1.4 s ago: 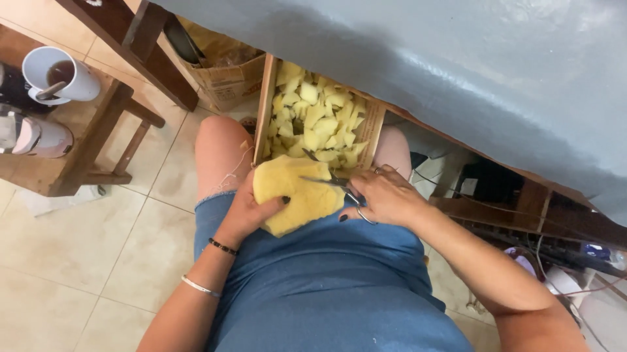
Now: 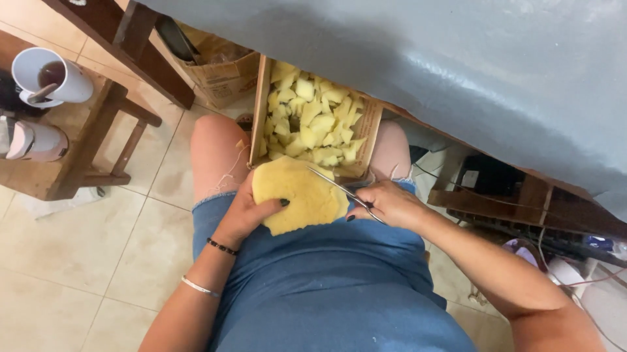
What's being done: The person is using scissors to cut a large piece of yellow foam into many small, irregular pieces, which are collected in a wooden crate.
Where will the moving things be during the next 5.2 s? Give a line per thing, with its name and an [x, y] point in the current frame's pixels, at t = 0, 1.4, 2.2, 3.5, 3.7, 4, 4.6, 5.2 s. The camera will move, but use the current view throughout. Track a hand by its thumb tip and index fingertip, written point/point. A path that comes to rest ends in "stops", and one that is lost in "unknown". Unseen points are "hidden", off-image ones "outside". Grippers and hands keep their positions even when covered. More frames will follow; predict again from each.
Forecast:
large yellow foam piece: [298, 196] [287, 180] [277, 177] [278, 179] [276, 177] [276, 174] [286, 177] [278, 168]
metal scissors: [348, 193] [383, 193] [337, 175] [349, 173] [354, 169] [360, 176] [333, 180] [341, 174]
left hand: [288, 203]/[281, 169] [278, 190]/[265, 163] [281, 182]/[259, 163] [276, 178]/[258, 162] [272, 177]/[254, 158] [267, 176]/[256, 153] [279, 181]/[273, 157] [267, 171]/[256, 154]
right hand: [345, 217]/[361, 212] [376, 221]/[380, 219] [337, 203]/[361, 200] [340, 192]/[361, 198] [351, 195]/[362, 198] [351, 202]/[358, 188] [329, 217]/[351, 201] [336, 195]/[344, 200]

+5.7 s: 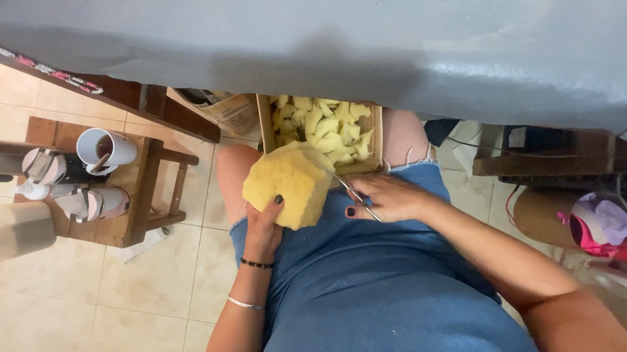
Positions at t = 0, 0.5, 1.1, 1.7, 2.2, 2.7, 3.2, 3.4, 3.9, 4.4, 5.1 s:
large yellow foam piece: [288, 185] [287, 186] [294, 181] [299, 195] [293, 191] [302, 198] [301, 195] [292, 191] [342, 195] [426, 164] [420, 173]
metal scissors: [351, 190] [347, 187] [341, 165] [345, 178] [359, 165] [356, 189] [358, 186] [365, 173] [392, 169] [472, 184] [468, 187]
left hand: [281, 191]/[273, 172] [275, 189]/[272, 173] [289, 190]/[280, 170] [299, 203]/[286, 185] [290, 195]/[271, 177] [298, 205]/[289, 186] [291, 196]/[278, 176] [280, 191]/[269, 173] [333, 207]/[320, 181] [350, 150]/[340, 133] [333, 149]/[343, 131]
right hand: [348, 215]/[357, 200] [345, 212]/[358, 215] [346, 191]/[359, 192] [355, 207]/[372, 187] [361, 189]/[374, 187] [355, 214]/[368, 198] [358, 207]/[368, 208] [368, 196]/[379, 198] [370, 205]/[366, 185] [451, 177]/[450, 174] [449, 181]/[445, 181]

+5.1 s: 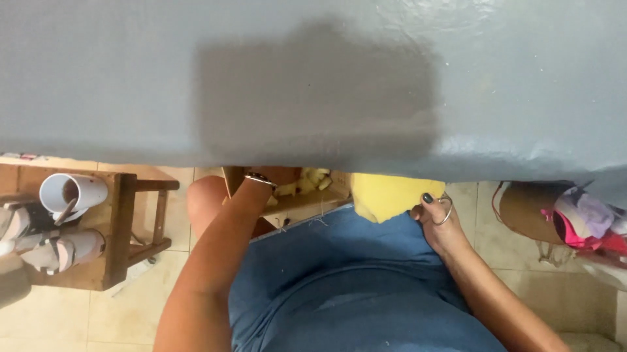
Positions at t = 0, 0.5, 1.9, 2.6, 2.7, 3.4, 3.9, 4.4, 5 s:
large yellow foam piece: [394, 195] [359, 197] [278, 232] [277, 235] [281, 239] [289, 236] [283, 243] [282, 238] [277, 242]
metal scissors: [441, 206] [415, 212] [323, 212] [335, 202] [327, 203] [329, 201] [336, 207] [329, 202] [330, 210]
left hand: [303, 178]/[313, 158] [283, 166]/[294, 152] [273, 228]/[260, 198] [273, 226]/[263, 195] [278, 228]/[269, 200] [288, 221]/[284, 204] [286, 231]/[281, 209] [283, 222]/[280, 206] [275, 234]/[273, 211]
right hand: [422, 202]/[418, 201] [388, 201]/[388, 200] [326, 238]/[342, 230] [339, 226]/[348, 216] [341, 236]/[348, 209] [341, 221]/[359, 208] [350, 241]/[353, 209] [340, 224]/[359, 211] [340, 242]/[350, 219]

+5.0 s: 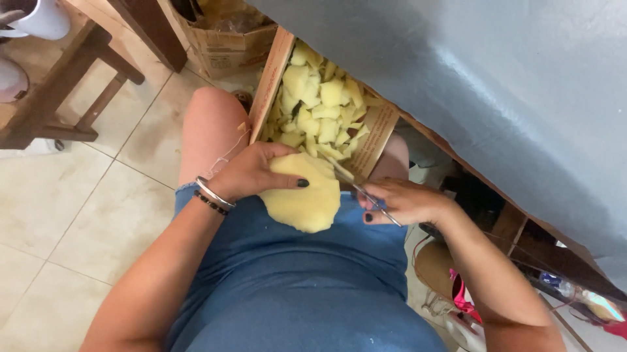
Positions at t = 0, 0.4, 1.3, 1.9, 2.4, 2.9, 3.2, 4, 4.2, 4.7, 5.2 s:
large yellow foam piece: [302, 193] [311, 182] [315, 188] [288, 184] [304, 177] [313, 169] [314, 176] [296, 178] [295, 175] [304, 183] [304, 182]
metal scissors: [359, 188] [351, 176] [382, 153] [329, 178] [332, 173] [352, 166] [363, 160] [341, 166] [352, 164] [335, 179] [338, 179]
left hand: [310, 183]/[309, 160] [321, 168]/[320, 153] [307, 194]/[289, 152] [302, 172]/[304, 143] [319, 162]/[317, 143] [308, 162]/[301, 128] [319, 155]/[318, 137] [312, 161]/[302, 144] [308, 162]/[303, 137] [308, 168]/[310, 151] [313, 165]/[312, 150]
right hand: [359, 221]/[367, 205] [350, 200]/[369, 191] [377, 173]/[379, 184] [326, 210]/[348, 186] [325, 196]/[349, 192] [350, 187]/[360, 191] [357, 195]/[373, 181] [344, 185]/[362, 189] [354, 189]/[366, 191] [336, 207]/[353, 195] [341, 206]/[356, 202]

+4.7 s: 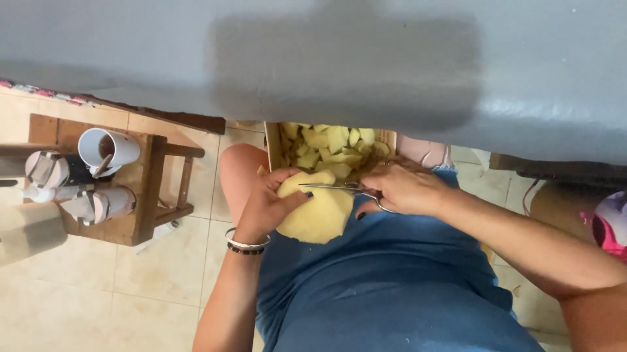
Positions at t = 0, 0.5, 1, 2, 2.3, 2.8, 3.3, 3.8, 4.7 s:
large yellow foam piece: [315, 206] [313, 206] [318, 204] [319, 210] [318, 200] [305, 205] [309, 201] [293, 195] [308, 190]
metal scissors: [349, 188] [353, 186] [356, 184] [355, 180] [360, 176] [364, 179] [361, 182] [364, 167] [356, 171]
left hand: [311, 192]/[309, 176] [314, 188]/[311, 173] [319, 186]/[318, 171] [327, 192]/[323, 181] [325, 186]/[315, 162] [303, 201]/[289, 170] [310, 189]/[300, 165] [293, 186]/[280, 164] [309, 176]/[295, 162]
right hand: [359, 213]/[374, 194] [364, 211]/[381, 200] [365, 208]/[380, 191] [368, 198]/[383, 180] [375, 193]/[390, 187] [380, 218]/[388, 191] [362, 206]/[379, 196] [365, 194]/[375, 189] [360, 194]/[380, 187]

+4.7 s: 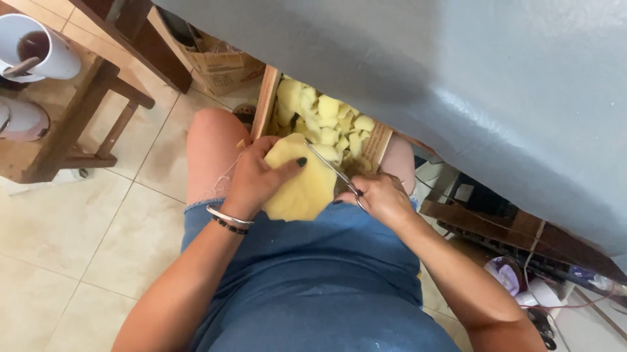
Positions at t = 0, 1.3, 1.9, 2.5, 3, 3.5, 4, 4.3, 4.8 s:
large yellow foam piece: [299, 179] [298, 174] [349, 216] [362, 228] [327, 211] [311, 214] [310, 191] [302, 186] [295, 191]
metal scissors: [342, 176] [344, 186] [391, 193] [419, 220] [404, 208] [348, 202] [353, 177] [351, 178] [348, 186]
left hand: [307, 165]/[293, 147] [300, 156]/[285, 142] [354, 253]/[363, 251] [361, 266]/[326, 167] [325, 223]/[309, 159] [315, 207]/[319, 176] [317, 180]/[302, 138] [309, 187]/[275, 144] [291, 186]/[278, 153]
right hand: [340, 199]/[359, 198] [337, 206]/[348, 210] [392, 210]/[364, 214] [374, 236]/[382, 211] [378, 234]/[380, 214] [345, 234]/[366, 201] [350, 202]/[372, 198] [347, 200]/[364, 200] [346, 214]/[358, 208]

